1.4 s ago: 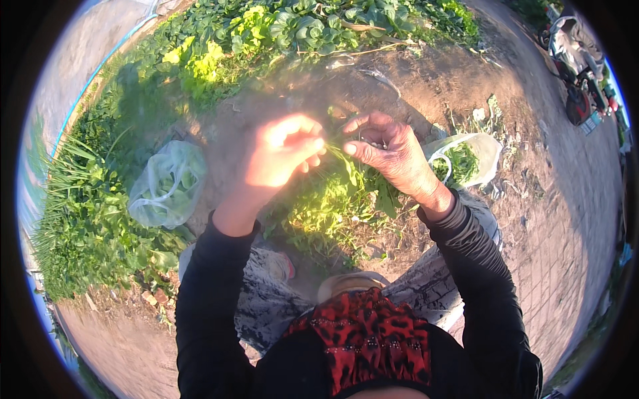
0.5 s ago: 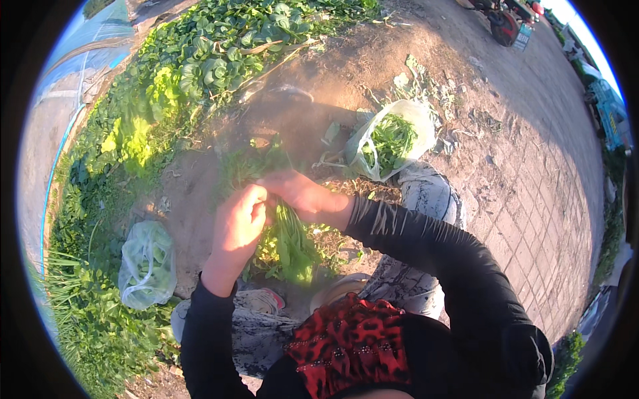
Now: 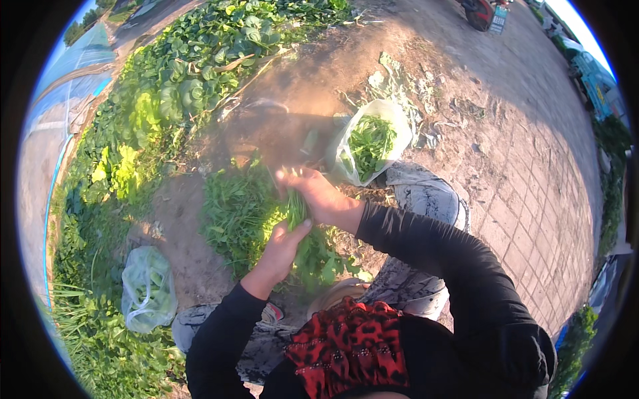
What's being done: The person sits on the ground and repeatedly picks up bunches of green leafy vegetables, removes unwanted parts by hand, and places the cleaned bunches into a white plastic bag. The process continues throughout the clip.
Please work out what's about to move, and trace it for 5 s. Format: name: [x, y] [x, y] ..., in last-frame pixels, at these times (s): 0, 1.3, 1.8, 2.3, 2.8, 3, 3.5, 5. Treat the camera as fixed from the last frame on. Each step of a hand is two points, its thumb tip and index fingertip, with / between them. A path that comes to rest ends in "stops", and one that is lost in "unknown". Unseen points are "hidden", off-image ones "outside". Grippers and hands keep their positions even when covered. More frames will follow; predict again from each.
bunch of leafy greens: [300, 224] [361, 147] [361, 147] [361, 147] [361, 147] [361, 147] [361, 147] hidden
bunch of leafy greens: hidden hidden [205, 186] [224, 211] [243, 216] [250, 198] [252, 222] [244, 222]
left hand: [310, 229]/[307, 218] [225, 213]/[223, 208] [192, 181]/[194, 179] [202, 215]/[210, 222] [212, 224]/[214, 219] [241, 237]/[240, 230] [230, 226]/[225, 220] [225, 227]/[224, 226]
right hand: [277, 174]/[279, 183] [383, 112]/[392, 106] [313, 133]/[306, 124] [225, 201]/[217, 181] [237, 202]/[237, 205] [241, 182]/[240, 184] [236, 209]/[238, 213] [228, 210]/[230, 196]

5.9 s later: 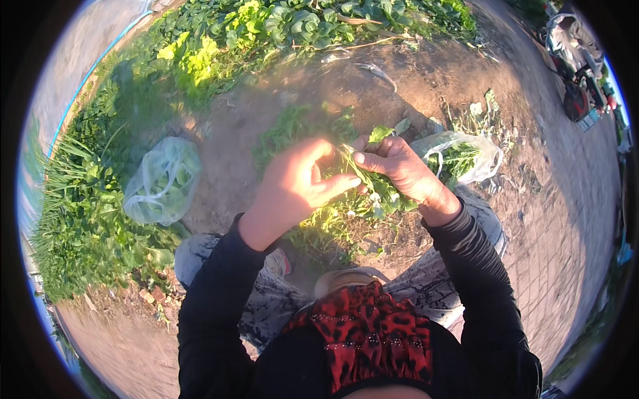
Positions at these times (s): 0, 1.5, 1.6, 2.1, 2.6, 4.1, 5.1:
bunch of leafy greens: [374, 183] [377, 189] [380, 192] [383, 191] [380, 192] [408, 158] [403, 146]
left hand: [346, 175]/[329, 163] [327, 162]/[326, 158] [335, 161]/[335, 157] [310, 139]/[315, 144] [338, 163]/[338, 165] [266, 175]/[263, 173] [289, 112]/[294, 113]
right hand: [354, 154]/[351, 159] [350, 166]/[350, 174] [349, 167]/[353, 179] [351, 170]/[349, 179] [353, 171]/[342, 178] [387, 119]/[381, 119] [379, 103]/[380, 108]

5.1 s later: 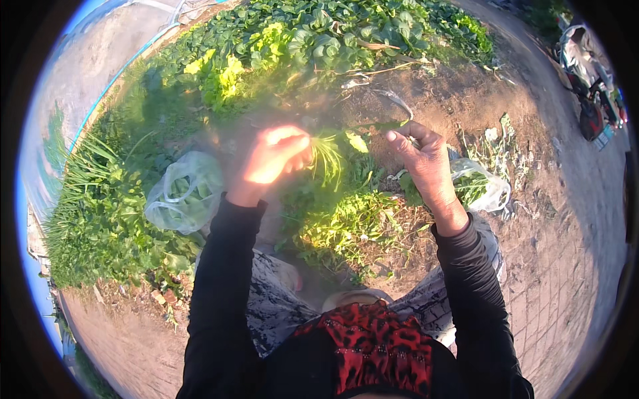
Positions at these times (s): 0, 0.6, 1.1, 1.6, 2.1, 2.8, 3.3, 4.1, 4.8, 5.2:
bunch of leafy greens: [407, 178] [351, 191] [357, 194] [354, 203] [379, 182] [362, 201] [371, 207] [353, 212] [391, 193] [385, 187]
left hand: [305, 141]/[309, 142] [329, 158]/[329, 167] [339, 161]/[337, 165] [324, 163]/[327, 173] [333, 266]/[329, 261] [338, 163]/[334, 161] [321, 159]/[317, 158] [355, 171]/[343, 171] [320, 152]/[319, 150] [341, 178]/[345, 171]
right hand: [386, 137]/[387, 141] [340, 170]/[339, 164] [348, 165]/[349, 168] [351, 172]/[344, 173] [383, 137]/[373, 136] [355, 164]/[352, 170] [357, 170]/[352, 171] [345, 187]/[341, 182] [389, 140]/[370, 151] [406, 135]/[382, 133]

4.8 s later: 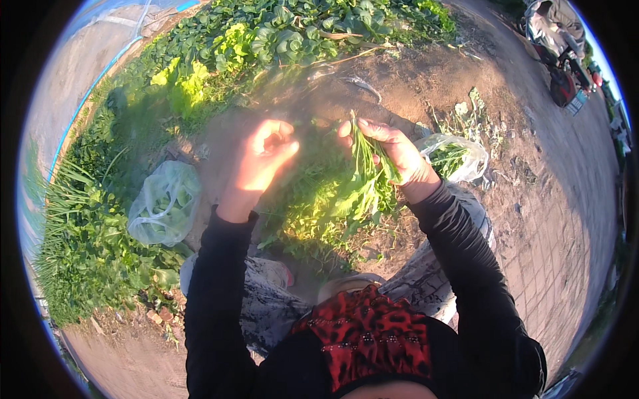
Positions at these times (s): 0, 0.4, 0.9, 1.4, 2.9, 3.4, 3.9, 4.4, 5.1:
bunch of leafy greens: [369, 170] [362, 165] [360, 182] [372, 196] [402, 151] [409, 138] [428, 142] [420, 149] [415, 146]
left hand: [294, 139]/[293, 137] [317, 161]/[321, 154] [316, 155]/[319, 140] [325, 174]/[326, 174] [283, 173]/[288, 164] [254, 171]/[262, 164] [329, 203]/[334, 198] [348, 262]/[347, 261] [279, 170]/[278, 162]
right hand: [361, 118]/[343, 131] [377, 111]/[353, 112] [341, 150]/[326, 158] [340, 161]/[337, 175] [395, 108]/[391, 123] [414, 91]/[406, 97] [422, 82]/[417, 88] [408, 90]/[404, 100] [404, 95]/[401, 98]

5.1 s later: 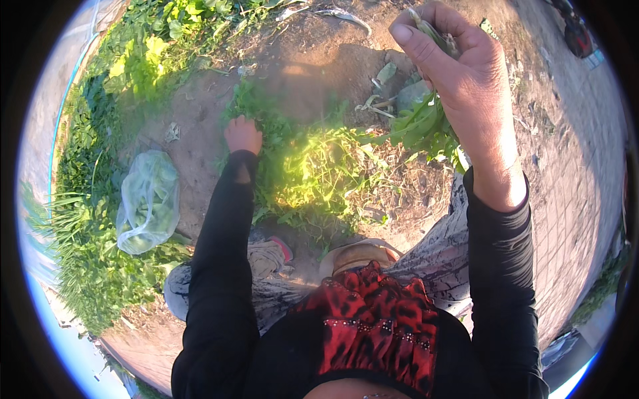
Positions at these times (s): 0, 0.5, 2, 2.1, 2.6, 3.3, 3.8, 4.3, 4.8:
bunch of leafy greens: [427, 118] [424, 119] [317, 174] [323, 174] [342, 175] [357, 185] [363, 189] [365, 204] [369, 199]
left hand: [257, 133]/[254, 123] [295, 140]/[295, 137] [268, 128]/[263, 115] [280, 142]/[280, 129] [257, 136]/[258, 111] [288, 152]/[279, 140] [302, 157]/[289, 149] [272, 175]/[282, 180] [295, 163]/[291, 143]
right hand: [403, 29]/[398, 34] [394, 34]/[396, 33] [280, 96]/[277, 93] [281, 94]/[281, 90] [301, 123]/[296, 123] [297, 151]/[296, 138] [304, 160]/[309, 153] [314, 170]/[309, 164] [307, 168]/[311, 165]

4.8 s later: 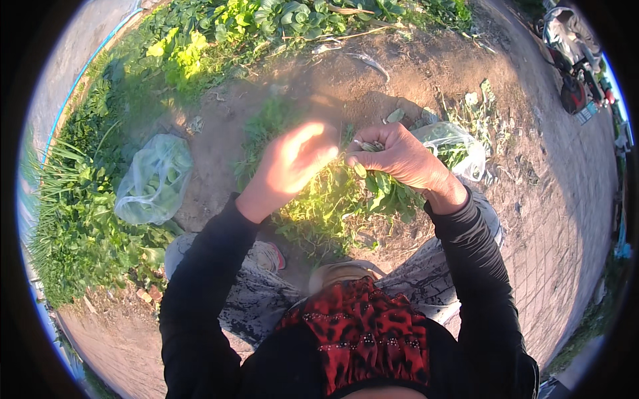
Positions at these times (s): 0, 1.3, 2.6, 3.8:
bunch of leafy greens: [385, 188] [382, 183] [362, 181] [339, 230]
left hand: [330, 156]/[329, 141] [324, 158]/[329, 155] [318, 149]/[322, 147] [300, 195]/[294, 197]
right hand: [345, 156]/[345, 158] [353, 135]/[348, 144] [334, 145]/[328, 145] [322, 236]/[325, 237]

